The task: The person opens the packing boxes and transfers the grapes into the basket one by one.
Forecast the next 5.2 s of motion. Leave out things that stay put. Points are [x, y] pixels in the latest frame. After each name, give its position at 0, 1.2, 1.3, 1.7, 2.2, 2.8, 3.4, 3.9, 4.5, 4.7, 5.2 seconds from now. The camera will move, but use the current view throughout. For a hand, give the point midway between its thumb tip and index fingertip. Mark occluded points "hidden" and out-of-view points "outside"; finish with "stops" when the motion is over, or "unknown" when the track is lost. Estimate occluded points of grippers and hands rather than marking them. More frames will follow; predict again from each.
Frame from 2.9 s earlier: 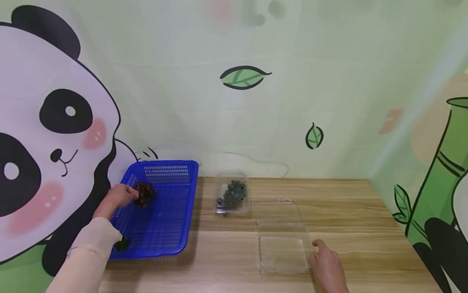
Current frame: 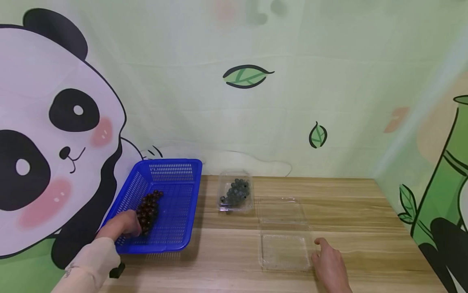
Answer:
left hand: [140, 226] [143, 224] [142, 223] [149, 216] [158, 211] [176, 214] [188, 224] [190, 230] stops

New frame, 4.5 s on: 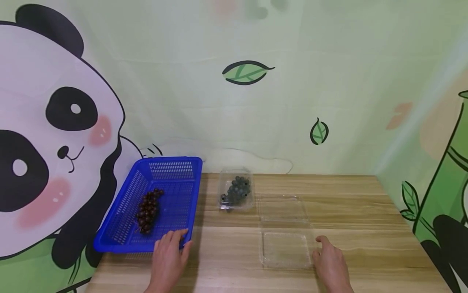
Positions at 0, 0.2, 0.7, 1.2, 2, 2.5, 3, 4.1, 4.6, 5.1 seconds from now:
empty clear plastic clamshell box: [284, 230] [284, 230] [284, 230] [287, 229] [307, 224] [325, 221] [340, 217] [356, 205] stops
right hand: [309, 237] [308, 237] [308, 236] [311, 235] [332, 232] [350, 230] [366, 231] [382, 220] stops

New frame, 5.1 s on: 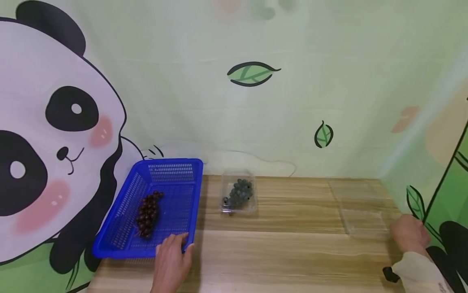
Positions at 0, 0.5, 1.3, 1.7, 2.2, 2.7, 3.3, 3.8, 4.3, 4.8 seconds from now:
right hand: [385, 222] [385, 219] [366, 204] [350, 200] [328, 196] [303, 192] [285, 189] [276, 187] [270, 186] [263, 192]

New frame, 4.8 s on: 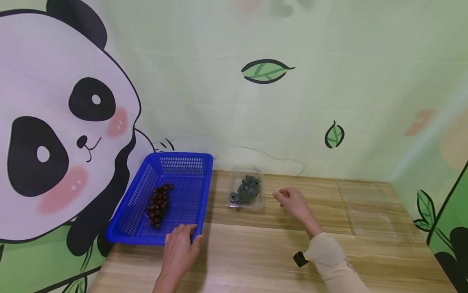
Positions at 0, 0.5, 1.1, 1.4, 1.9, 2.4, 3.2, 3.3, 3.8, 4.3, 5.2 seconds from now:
clear plastic box of dark green grapes: [246, 189] [246, 189] [246, 189] [246, 189] [246, 189] [246, 189] [249, 193] [249, 194] [249, 196] [249, 201] [248, 211]
right hand: [271, 189] [262, 195] [258, 198] [257, 197] [255, 199] [255, 200] [257, 205] [257, 205] [258, 209] [258, 213] [259, 224]

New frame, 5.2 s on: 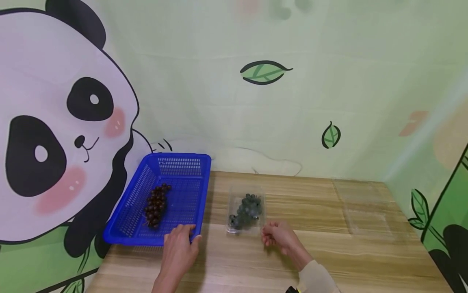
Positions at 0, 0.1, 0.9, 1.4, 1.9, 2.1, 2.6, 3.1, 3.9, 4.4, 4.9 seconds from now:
clear plastic box of dark green grapes: [246, 211] [247, 213] [246, 222] [245, 231] [245, 237] [245, 240] stops
left hand: [198, 224] [198, 224] [199, 224] [198, 224] [199, 224] [199, 224] [198, 224] [198, 224] [197, 222] [205, 223] [221, 238]
right hand: [257, 224] [257, 225] [257, 237] [258, 247] [259, 254] [259, 256] stops

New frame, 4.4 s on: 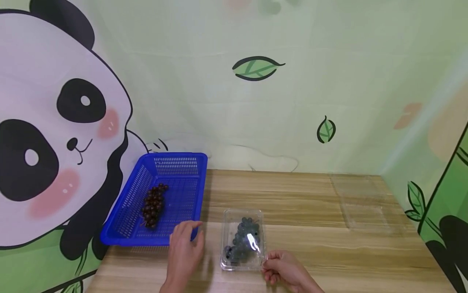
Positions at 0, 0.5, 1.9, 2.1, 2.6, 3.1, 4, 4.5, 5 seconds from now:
clear plastic box of dark green grapes: [243, 239] [244, 239] [249, 238] [250, 238] [253, 239] [254, 239] [255, 241] [256, 243] [258, 247]
left hand: [202, 221] [218, 236] [223, 244] [223, 243] [226, 239] [225, 235] [225, 234] stops
right hand: [258, 256] [258, 257] [256, 259] [256, 259] [255, 261] [253, 262] [267, 247] [275, 238] [281, 232]

